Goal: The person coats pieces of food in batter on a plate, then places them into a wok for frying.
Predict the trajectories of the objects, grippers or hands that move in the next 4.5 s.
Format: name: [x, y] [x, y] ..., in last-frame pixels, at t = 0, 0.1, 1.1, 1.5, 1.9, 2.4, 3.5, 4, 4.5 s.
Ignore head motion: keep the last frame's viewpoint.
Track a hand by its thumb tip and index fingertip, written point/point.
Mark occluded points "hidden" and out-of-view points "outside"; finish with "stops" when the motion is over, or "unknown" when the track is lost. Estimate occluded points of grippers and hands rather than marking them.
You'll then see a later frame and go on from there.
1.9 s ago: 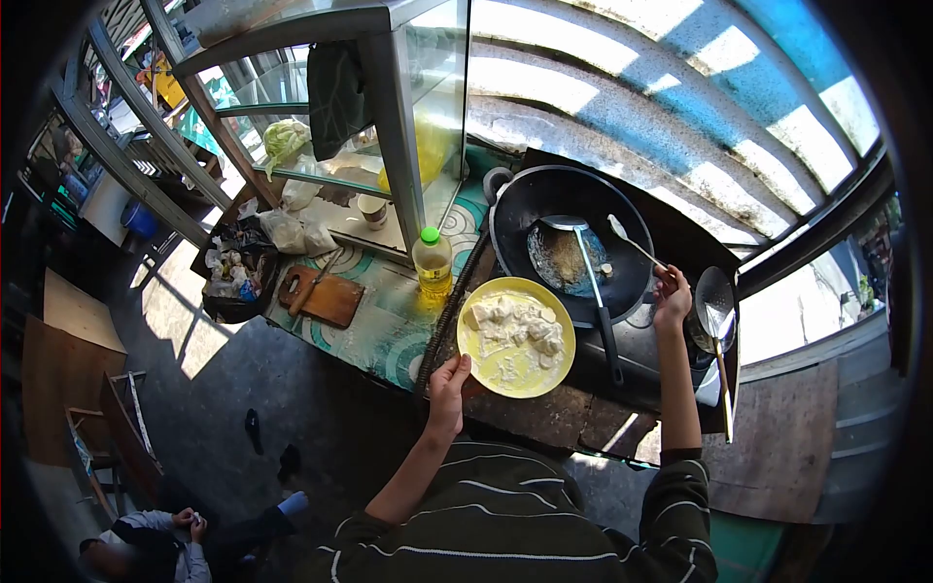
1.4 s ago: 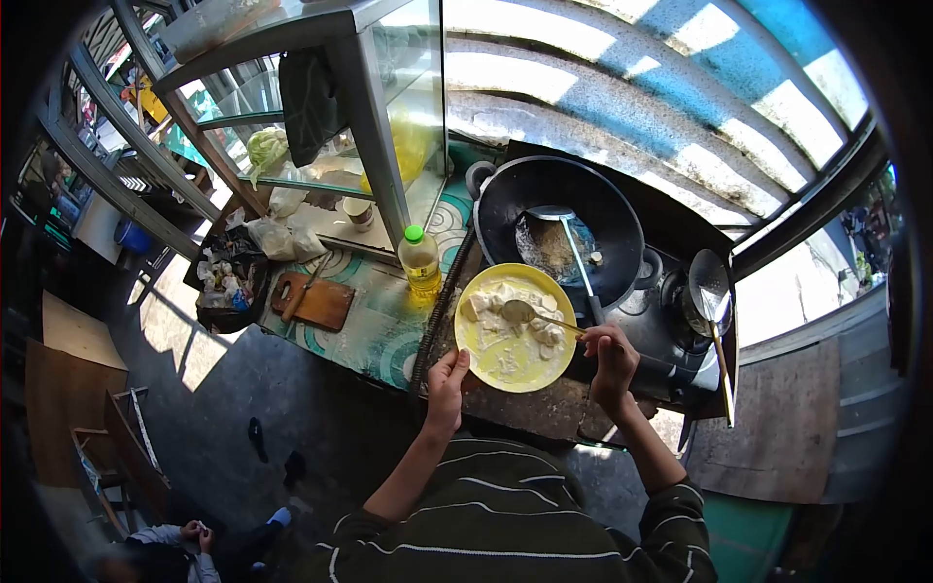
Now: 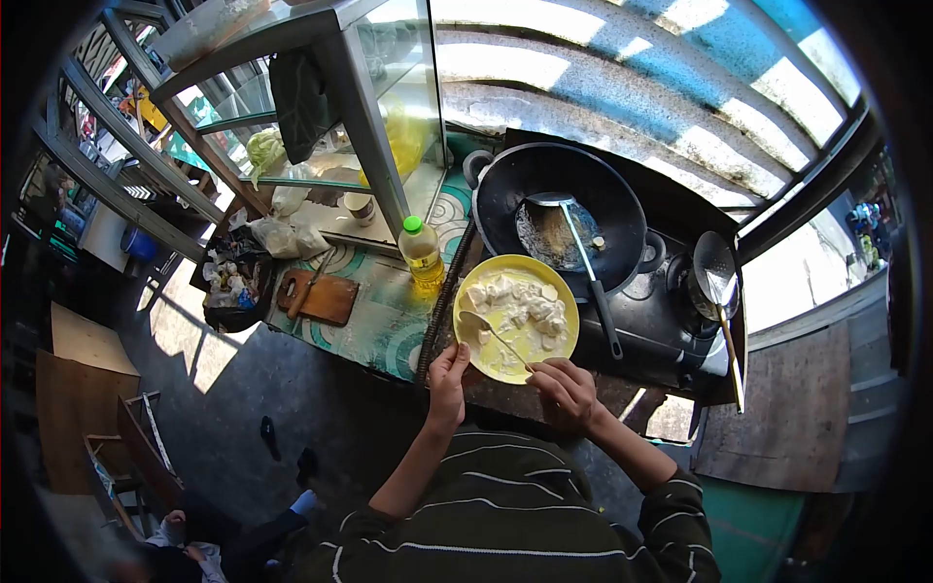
yellow plate: [516, 319] [521, 323] [506, 325] [514, 332] [530, 343] [541, 333] [547, 317] [550, 323] [561, 337]
long-handled metal spoon: [499, 340] [499, 329] [506, 380] [506, 385] [520, 387] [562, 357] [545, 332] [566, 327] [573, 322]
left hand: [464, 344]/[481, 341] [464, 346]/[482, 345] [449, 348]/[465, 341] [450, 353]/[467, 346] [463, 352]/[479, 346] [473, 348]/[490, 342] [484, 336]/[501, 327] [484, 338]/[503, 334] [493, 342]/[513, 343]
right hand: [538, 379]/[535, 374] [536, 372]/[533, 367] [562, 423]/[556, 415] [561, 429]/[550, 419] [575, 429]/[563, 418] [633, 381]/[617, 377] [618, 370]/[602, 362] [644, 352]/[624, 350] [650, 336]/[633, 338]

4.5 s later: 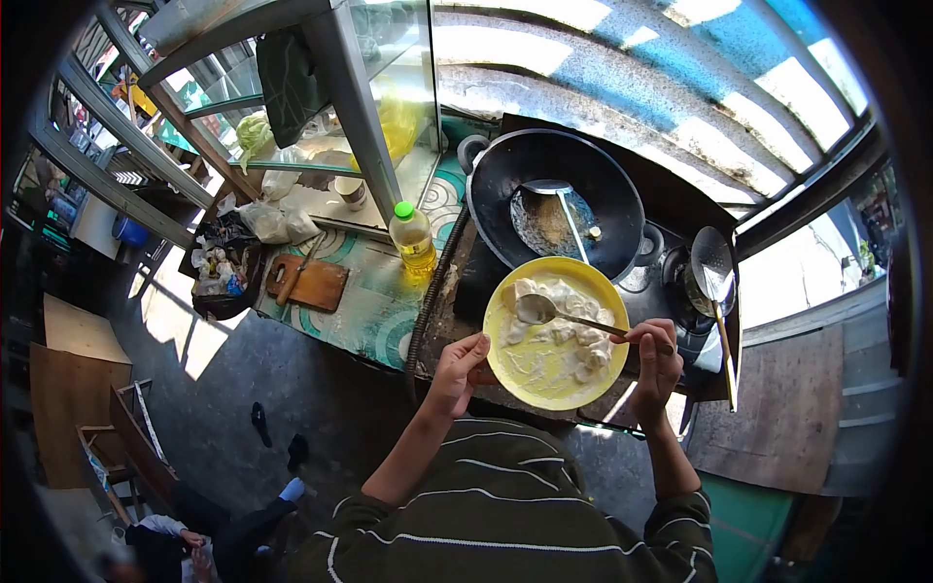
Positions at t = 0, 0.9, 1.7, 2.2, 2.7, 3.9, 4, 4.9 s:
yellow plate: [555, 332] [538, 329] [542, 364] [535, 352] [511, 320] [489, 321] [483, 322] [477, 325]
long-handled metal spoon: [569, 318] [559, 322] [543, 336] [539, 363] [549, 363] [612, 204] [609, 206] [616, 204]
left hand: [485, 336]/[506, 337] [479, 339]/[491, 326] [486, 343]/[501, 346] [471, 336]/[487, 344] [454, 320]/[472, 326] [428, 332]/[448, 333] [424, 333]/[444, 334] [420, 337]/[439, 338]
right hand: [648, 335]/[630, 337] [631, 344]/[619, 345] [617, 342]/[605, 342] [610, 353]/[596, 361] [619, 348]/[603, 360] [639, 230]/[632, 222] [630, 226]/[627, 219] [639, 215]/[633, 209]

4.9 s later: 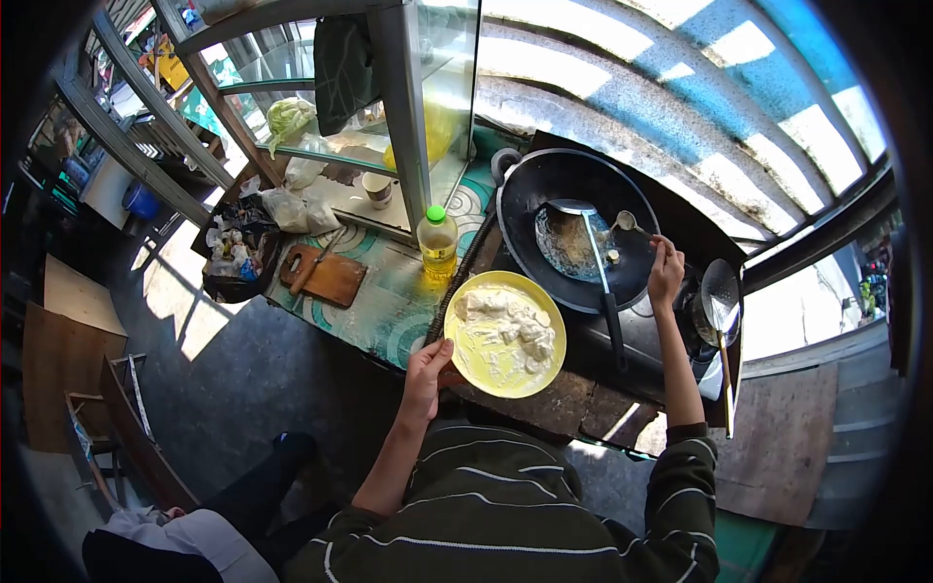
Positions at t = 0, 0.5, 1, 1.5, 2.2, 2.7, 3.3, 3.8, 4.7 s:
yellow plate: [504, 334] [509, 331] [530, 329] [532, 334] [532, 330] [538, 332] [538, 335] [532, 329] [507, 331]
long-handled metal spoon: [640, 230] [661, 227] [583, 289] [577, 318] [550, 344] [552, 331] [554, 330] [549, 356] [576, 251]
left hand: [447, 340]/[465, 344] [451, 340]/[467, 340] [471, 343]/[486, 336] [472, 346]/[487, 339] [474, 342]/[488, 338] [474, 341]/[491, 339] [479, 341]/[495, 339] [474, 336]/[493, 338] [452, 343]/[470, 341]
right hand: [660, 243]/[655, 237] [702, 261]/[692, 251] [648, 302]/[627, 307] [648, 328]/[627, 332] [604, 388]/[593, 376] [613, 370]/[600, 363] [617, 356]/[603, 358] [631, 350]/[608, 358] [591, 271]/[590, 264]

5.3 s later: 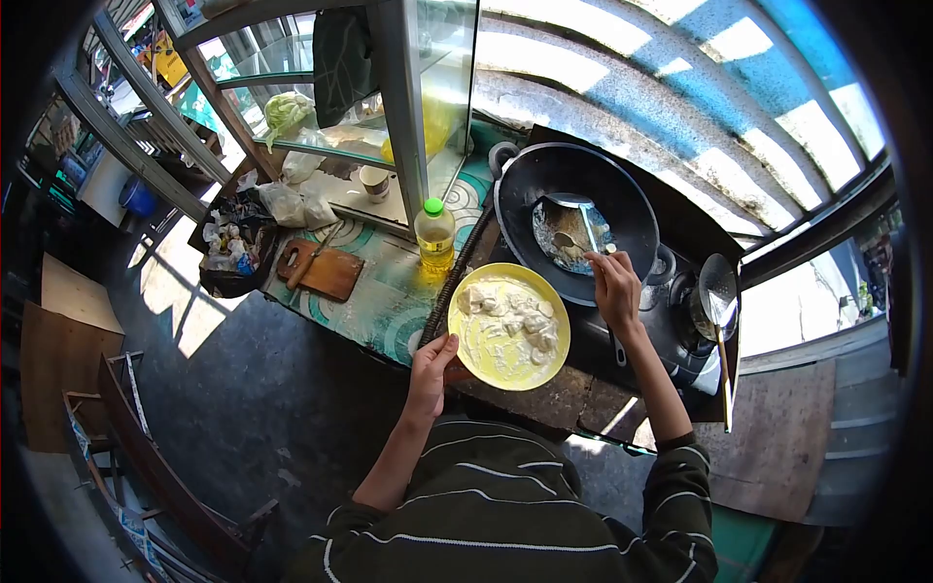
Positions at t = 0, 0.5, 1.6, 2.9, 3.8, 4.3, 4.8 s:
yellow plate: [509, 326] [508, 325] [532, 335] [521, 315] [504, 324] stops
long-handled metal spoon: [576, 246] [591, 239] [550, 328] [554, 359] [620, 208] stops
left hand: [453, 336]/[471, 336] [452, 335]/[470, 335] [480, 337]/[493, 331] [464, 326]/[480, 327] [451, 334]/[467, 333] stops
right hand: [596, 264]/[593, 257] [639, 259]/[628, 252] [609, 345]/[600, 347] [624, 350]/[604, 361] [635, 217]/[630, 212] [633, 214]/[630, 209] [633, 211]/[630, 204]

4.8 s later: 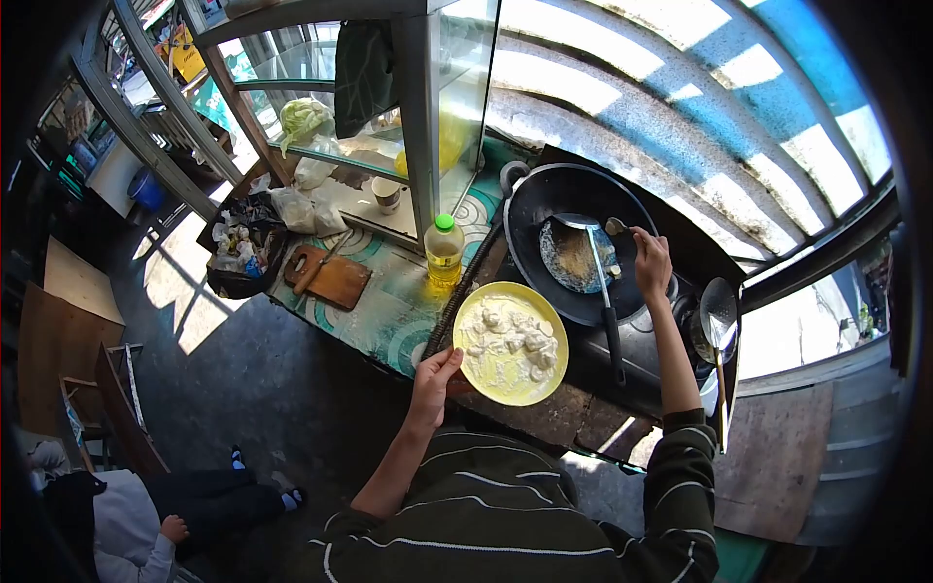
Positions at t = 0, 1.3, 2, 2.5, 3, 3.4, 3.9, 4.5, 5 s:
yellow plate: [510, 344] [507, 345] [520, 330] [534, 333] [536, 331] [542, 329] [536, 325] [535, 319] [543, 333]
long-handled metal spoon: [625, 229] [628, 225] [587, 299] [560, 350] [568, 355] [589, 361] [591, 355] [572, 351] [558, 355]
left hand: [458, 349]/[473, 350] [455, 352]/[470, 351] [465, 343]/[481, 341] [485, 350]/[498, 346] [481, 346]/[498, 347] [483, 344]/[500, 343] [479, 347]/[495, 345] [484, 349]/[493, 338] [489, 351]/[503, 344]
right hand: [639, 235]/[636, 228] [643, 232]/[640, 228] [664, 302]/[644, 301] [567, 403]/[572, 396] [590, 409]/[591, 402] [638, 404]/[626, 400] [642, 396]/[628, 395] [628, 393]/[614, 391] [622, 392]/[601, 391]

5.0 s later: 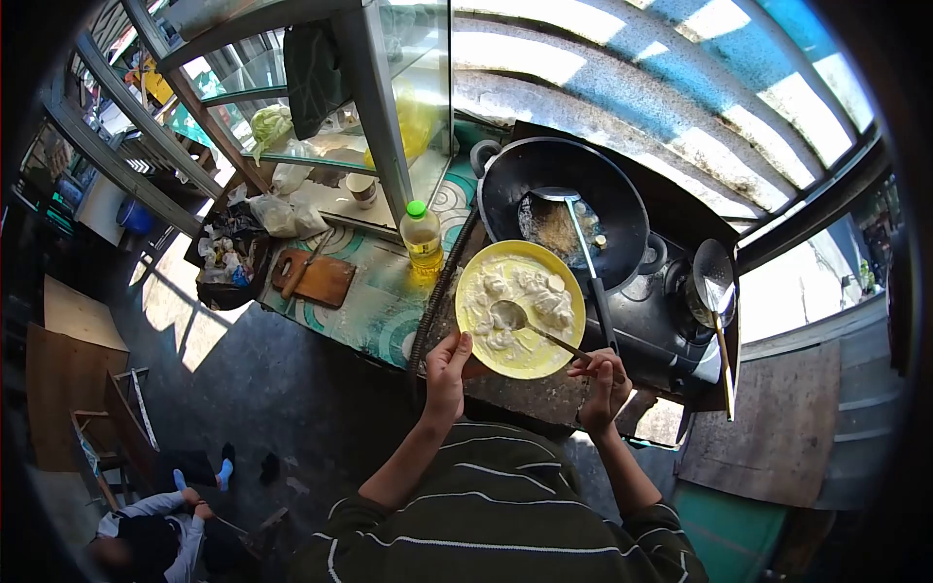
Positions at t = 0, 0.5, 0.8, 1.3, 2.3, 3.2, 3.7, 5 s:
yellow plate: [520, 309] [519, 313] [521, 312] [526, 316] [521, 317] [512, 316] [513, 303] [466, 307]
long-handled metal spoon: [538, 331] [545, 347] [546, 351] [565, 338] [530, 358] [533, 356] [532, 345] [544, 204]
left hand: [465, 333]/[481, 325] [460, 332]/[479, 328] [457, 330]/[477, 328] [463, 330]/[482, 328] [470, 335]/[484, 330] [460, 331]/[475, 328] [465, 320]/[478, 312] [418, 329]/[434, 326]
right hand: [609, 364]/[588, 365] [605, 398]/[593, 387] [614, 400]/[598, 389] [625, 380]/[609, 377] [607, 365]/[587, 369] [605, 348]/[589, 355] [603, 333]/[587, 344] [561, 223]/[558, 216]

